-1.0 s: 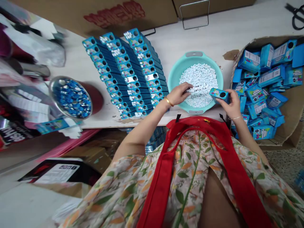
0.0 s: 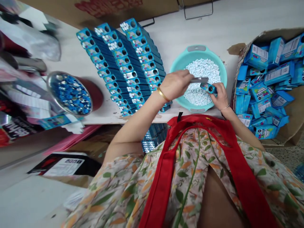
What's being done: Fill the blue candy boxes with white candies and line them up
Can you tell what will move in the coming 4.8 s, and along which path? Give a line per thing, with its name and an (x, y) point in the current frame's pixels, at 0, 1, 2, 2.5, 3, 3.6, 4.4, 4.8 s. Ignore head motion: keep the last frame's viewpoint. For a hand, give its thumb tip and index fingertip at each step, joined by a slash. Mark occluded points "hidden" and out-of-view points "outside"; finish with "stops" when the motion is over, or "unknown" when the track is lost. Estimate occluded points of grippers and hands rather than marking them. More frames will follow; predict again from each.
metal scoop: (199, 80) (199, 90) (198, 89) (198, 89) (204, 83) (205, 92) (204, 85) (194, 77)
blue candy box: (209, 88) (216, 82) (219, 77) (216, 79) (209, 85) (215, 77) (208, 88) (212, 81)
left hand: (188, 81)/(191, 80) (192, 94)/(196, 90) (198, 91)/(204, 89) (194, 94)/(197, 89) (198, 88)/(201, 87) (199, 96)/(205, 93) (197, 89)/(200, 87) (186, 80)/(192, 78)
right hand: (208, 93)/(210, 86) (215, 87)/(219, 79) (217, 84)/(224, 77) (214, 85)/(219, 76) (208, 91)/(209, 81) (214, 85)/(219, 75) (205, 91)/(206, 83) (211, 87)/(215, 78)

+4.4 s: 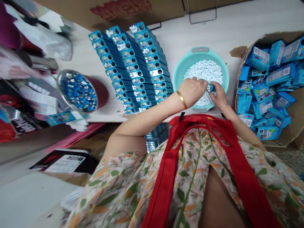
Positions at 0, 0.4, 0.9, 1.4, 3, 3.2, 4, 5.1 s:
metal scoop: (206, 84) (197, 78) (204, 96) (206, 87) (171, 27) (194, 64) (192, 71) (201, 85)
blue candy box: (210, 87) (214, 80) (217, 78) (209, 87) (172, 34) (168, 31) stops
blue candy box: (280, 75) (280, 75) (280, 75) (280, 75) (291, 65) (289, 62) (221, 93) (211, 84)
left hand: (200, 88)/(203, 87) (189, 80)/(195, 79) (201, 99)/(204, 96) (198, 88)/(201, 88) (173, 42)/(168, 35) (196, 72)/(189, 77) (187, 77)/(190, 76) (193, 89)/(196, 86)
right hand: (207, 92)/(208, 83) (213, 88)/(217, 79) (215, 85)/(220, 76) (207, 91)/(207, 83) (276, 73)/(298, 54) (271, 75)/(298, 49) (218, 95)/(225, 89) (211, 90)/(211, 82)

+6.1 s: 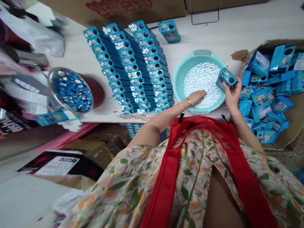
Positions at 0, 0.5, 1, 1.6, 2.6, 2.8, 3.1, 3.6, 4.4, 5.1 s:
metal scoop: (206, 94) (202, 88) (205, 77) (201, 96) (199, 74) (203, 86) (202, 97) (202, 87) (201, 93) (202, 86)
blue candy box: (226, 79) (215, 85) (213, 86) (222, 79) (215, 83) (219, 80) (221, 79) (210, 85) (219, 80) (210, 85)
left hand: (201, 98)/(205, 96) (194, 92)/(197, 89) (194, 80)/(198, 78) (200, 100)/(203, 97) (191, 78)/(194, 76) (195, 88)/(199, 88) (200, 101)/(204, 98) (195, 90)/(199, 87) (198, 95)/(201, 95) (194, 90)/(197, 87)
right hand: (223, 85)/(230, 76) (215, 91)/(216, 83) (213, 92)/(214, 83) (219, 86)/(225, 76) (214, 90)/(217, 81) (216, 87)/(222, 77) (218, 86)/(224, 76) (210, 90)/(211, 82) (216, 86)/(221, 77) (211, 90)/(211, 82)

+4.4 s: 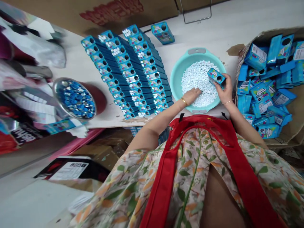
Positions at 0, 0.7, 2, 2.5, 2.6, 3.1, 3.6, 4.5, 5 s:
metal scoop: (200, 92) (200, 85) (171, 41) (196, 78) (198, 75) (203, 95) (199, 88) (193, 72) hidden
blue candy box: (217, 77) (208, 83) (169, 45) (166, 38) stops
blue candy box: (285, 48) (285, 48) hidden (293, 58) (284, 65) (223, 116) (221, 98) (214, 83) (220, 79)
left hand: (197, 94)/(201, 94) (192, 89)/(195, 86) (169, 52)/(168, 43) (189, 81)/(192, 78) (192, 81)/(195, 78) (199, 99)/(204, 96) (196, 92)/(197, 87) (186, 77)/(189, 75) unknown
right hand: (214, 84)/(219, 74) (209, 88)/(209, 80) unknown

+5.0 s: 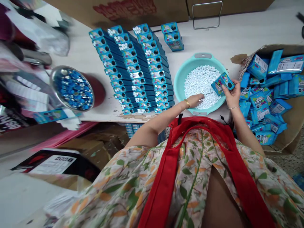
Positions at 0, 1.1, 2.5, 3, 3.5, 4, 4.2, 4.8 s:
metal scoop: hidden (198, 75) (198, 73) (205, 99) (202, 88) (188, 83) (191, 91) (207, 95)
blue candy box: (222, 84) (216, 83) (215, 83) (220, 80) (211, 85) (213, 84) (217, 84) (222, 80)
right hand: (222, 87)/(228, 81) (214, 88)/(217, 80) (212, 87)/(215, 80) (216, 85)/(221, 77) (211, 89)/(212, 81) (212, 90)/(214, 82) (214, 89)/(218, 81) (219, 86)/(224, 78)

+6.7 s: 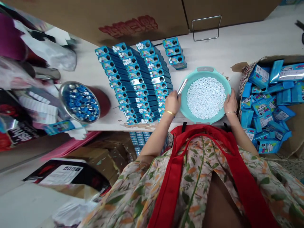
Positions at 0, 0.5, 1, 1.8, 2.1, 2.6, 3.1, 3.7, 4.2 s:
metal scoop: (182, 87) (167, 69) (186, 72) (201, 97) (201, 97) (202, 97) (206, 105) (203, 85) hidden
teal basin of white candies: (205, 96) (197, 95) (206, 90) stops
blue candy box: (264, 117) (264, 117) (264, 117) (249, 111) (248, 112) (225, 102) (221, 98) (224, 100) (229, 101)
left hand: (180, 92)/(178, 91) (178, 80)/(175, 80) (187, 79)/(185, 75) (199, 101)/(198, 99) (208, 97)/(209, 93) (198, 101)/(198, 96) (202, 108)/(201, 105) (196, 90)/(197, 88) unknown
right hand: (228, 94)/(231, 88) (222, 92)/(222, 93) (220, 101)/(228, 95) (244, 114)/(257, 104) (252, 110)/(250, 106) (233, 98)/(229, 99) (229, 94)/(223, 96) (232, 97)/(229, 99) (234, 100)/(232, 105)

